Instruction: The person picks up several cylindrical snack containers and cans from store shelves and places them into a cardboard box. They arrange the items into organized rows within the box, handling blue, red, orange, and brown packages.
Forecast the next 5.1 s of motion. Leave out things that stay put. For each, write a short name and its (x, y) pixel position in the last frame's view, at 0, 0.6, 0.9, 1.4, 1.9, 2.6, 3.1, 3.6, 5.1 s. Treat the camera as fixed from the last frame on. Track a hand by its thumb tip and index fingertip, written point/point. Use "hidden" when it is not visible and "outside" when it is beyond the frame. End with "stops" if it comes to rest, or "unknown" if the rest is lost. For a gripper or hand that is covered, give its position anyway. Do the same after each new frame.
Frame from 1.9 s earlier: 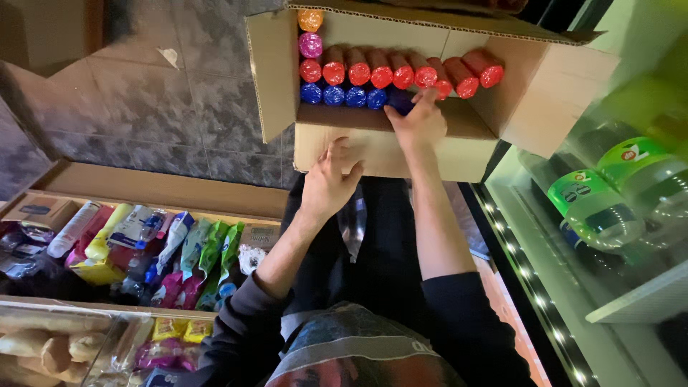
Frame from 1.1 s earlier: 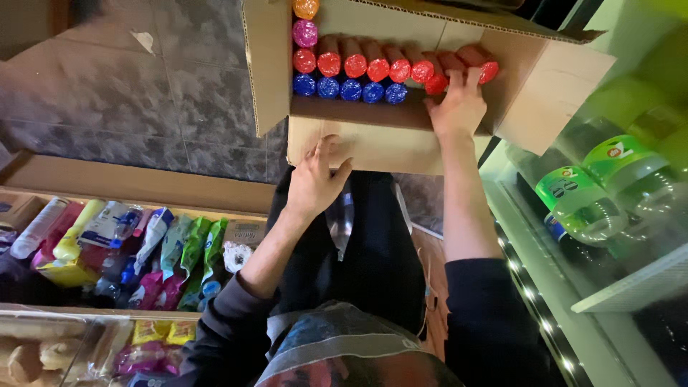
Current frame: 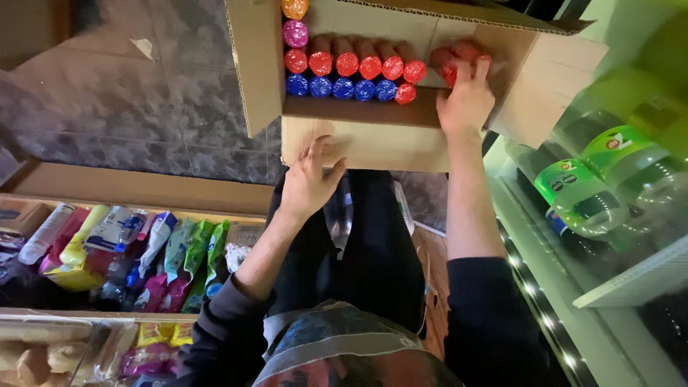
red cookie roll: (448, 68) (429, 93) (425, 93) (417, 94) stops
red cookie roll: (473, 54) (473, 54) (473, 54) (463, 57) (431, 91) (437, 94) stops
left hand: (343, 163)/(330, 139) (346, 165)/(334, 143) (353, 166)/(340, 143) (355, 172)/(345, 148) (362, 173)/(350, 150) (355, 187)/(342, 161) (314, 237)/(305, 208) (326, 229)/(333, 182) unknown
right hand: (443, 94)/(458, 67) (417, 102)/(434, 87) (423, 99)/(436, 80) (460, 73)/(462, 55) (446, 105)/(441, 85) (449, 121)/(455, 103) (383, 180)/(397, 158) (411, 187)/(414, 178) unknown

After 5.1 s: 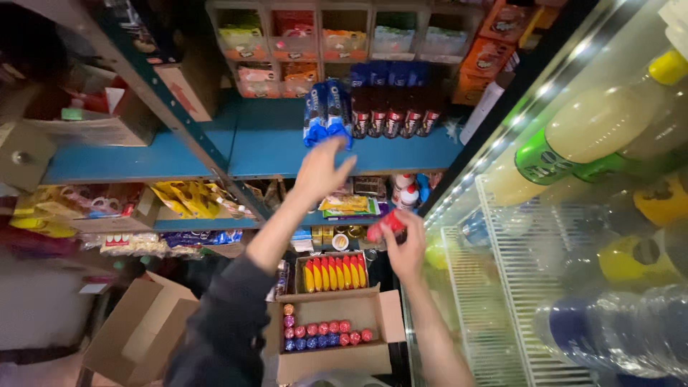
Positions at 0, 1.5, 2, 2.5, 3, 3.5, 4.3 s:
red cookie roll: (386, 227) (396, 326) (373, 333) (366, 324) (358, 316) (358, 316) hidden
brown cookie roll: (361, 121) (331, 240) (317, 351) (317, 356) (323, 342) (353, 326) (356, 329)
left hand: (356, 161)/(349, 146) (341, 249)/(313, 221) (324, 360)/(313, 335) (324, 365)/(312, 344) (329, 347)/(320, 329) (335, 358)/(330, 334) (325, 360)/(325, 346)
right hand: (380, 224)/(392, 213) (391, 323)/(405, 311) (376, 340)/(374, 329) (379, 339)/(375, 331) (345, 328)/(348, 327) (353, 328)/(358, 318) (357, 317)/(363, 324)

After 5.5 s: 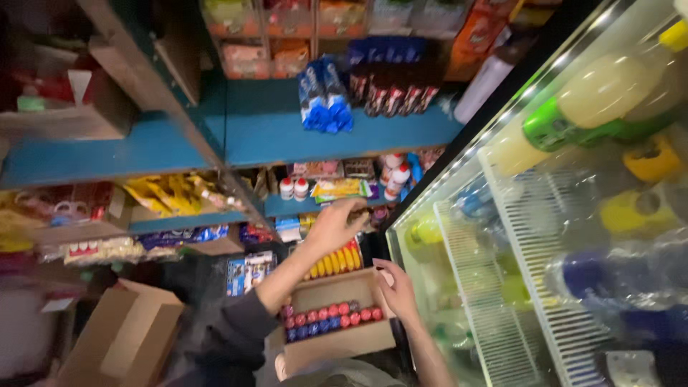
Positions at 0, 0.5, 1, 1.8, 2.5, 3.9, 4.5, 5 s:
brown cookie roll: (358, 88) hidden hidden (343, 251) (311, 300) (318, 321) (323, 329) (357, 296)
brown cookie roll: (376, 99) (376, 99) (376, 99) (376, 99) (390, 112) (369, 314) stops
left hand: (367, 216)/(367, 206) (377, 93)/(374, 74) (368, 94)/(369, 89) (346, 251)/(325, 214) (312, 298)/(286, 263) (328, 341)/(317, 314) (328, 342)/(324, 318) (332, 336)/(329, 320)
right hand: (378, 274)/(374, 261) (404, 245)/(399, 236) (405, 245)/(401, 235) (390, 122)/(404, 107) (383, 114)/(399, 96) (369, 324)/(369, 306) (326, 346)/(325, 326) (367, 312)/(364, 300)

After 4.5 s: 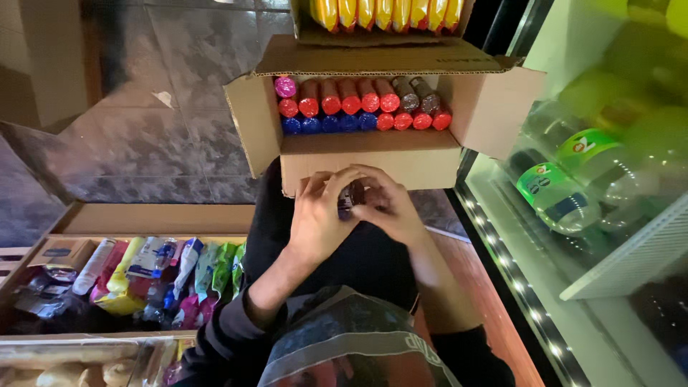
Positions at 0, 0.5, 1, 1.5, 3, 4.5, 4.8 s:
brown cookie roll: (354, 198) (427, 96) (438, 79) hidden hidden hidden (453, 105)
left hand: (357, 208)/(358, 172) (367, 210)/(368, 183) (349, 214)/(350, 190) (330, 219)/(325, 200) (344, 158)/(342, 142) unknown
right hand: (351, 210)/(354, 165) (428, 118)/(432, 98) (449, 100)/(442, 85) (446, 87)/(440, 77) (391, 74)/(406, 81) (229, 306)/(214, 230) outside

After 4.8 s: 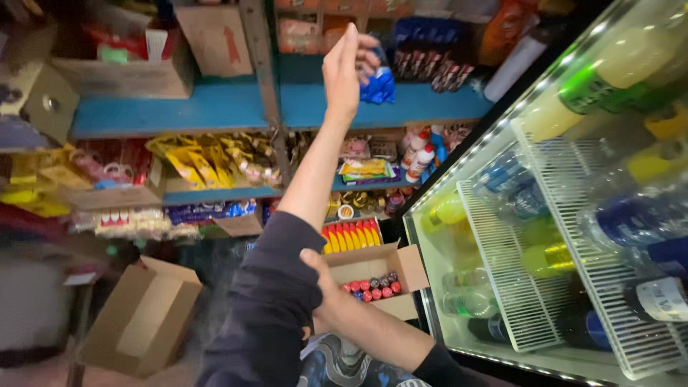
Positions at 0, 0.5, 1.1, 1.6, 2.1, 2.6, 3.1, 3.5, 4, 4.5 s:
brown cookie roll: (442, 74) (442, 74) (442, 74) (439, 79) (429, 104) (379, 203) (375, 245) (366, 245) (352, 255) (350, 273)
brown cookie roll: (459, 76) (459, 76) (459, 76) (459, 76) (459, 76) (459, 76) (452, 77) (450, 81) (381, 237) (365, 264)
left hand: (351, 33)/(376, 47) (407, 188)/(399, 184) (416, 211)/(419, 208) (429, 207)/(430, 205) (403, 193)/(400, 182) (382, 178)/(389, 185) (380, 226)/(385, 221) (377, 230)/(372, 228) (360, 233)/(365, 232) (348, 257)/(357, 253)
right hand: (301, 282)/(283, 291) (264, 285)/(250, 294) (415, 139)/(418, 135) (435, 79)/(445, 64) (431, 95)/(437, 86) (389, 169)/(385, 163) (446, 64)/(473, 63) (447, 74)/(476, 60) (379, 216)/(376, 209) (383, 186)/(381, 191)

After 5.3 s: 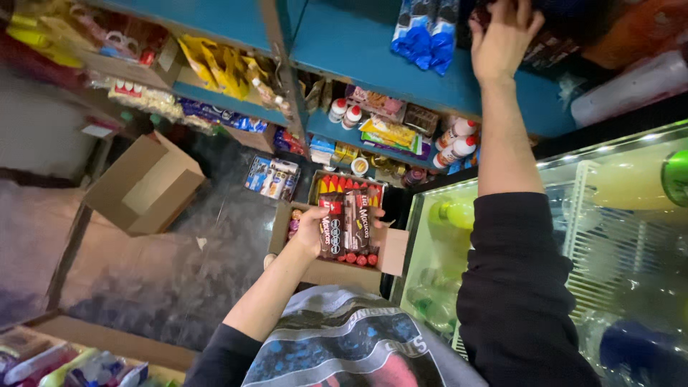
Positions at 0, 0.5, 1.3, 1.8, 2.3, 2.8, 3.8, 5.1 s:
brown cookie roll: (331, 225) (312, 225) (241, 259) (268, 293) (283, 285) (290, 275) (299, 268) (313, 262)
brown cookie roll: (357, 221) (335, 218) (257, 249) (282, 282) (295, 273) (299, 263) (336, 229) (315, 224)
brown cookie roll: (484, 15) (415, 137) (342, 268) (321, 240) (314, 227) (309, 230) (306, 222) (306, 222)
left hand: (328, 211)/(375, 195) (307, 211)/(351, 200) (247, 250)/(271, 239) (272, 288)/(292, 276) (285, 280)/(305, 273) (293, 271)/(309, 264) (310, 262)/(314, 256) (317, 264)/(309, 255)
right hand: (471, 19)/(491, 8) (513, 44)/(552, 40) (343, 271)/(359, 259) (321, 248)/(330, 238) (312, 229)/(321, 221) (307, 239)/(311, 223) (340, 228)/(346, 226) (324, 253)/(317, 256)

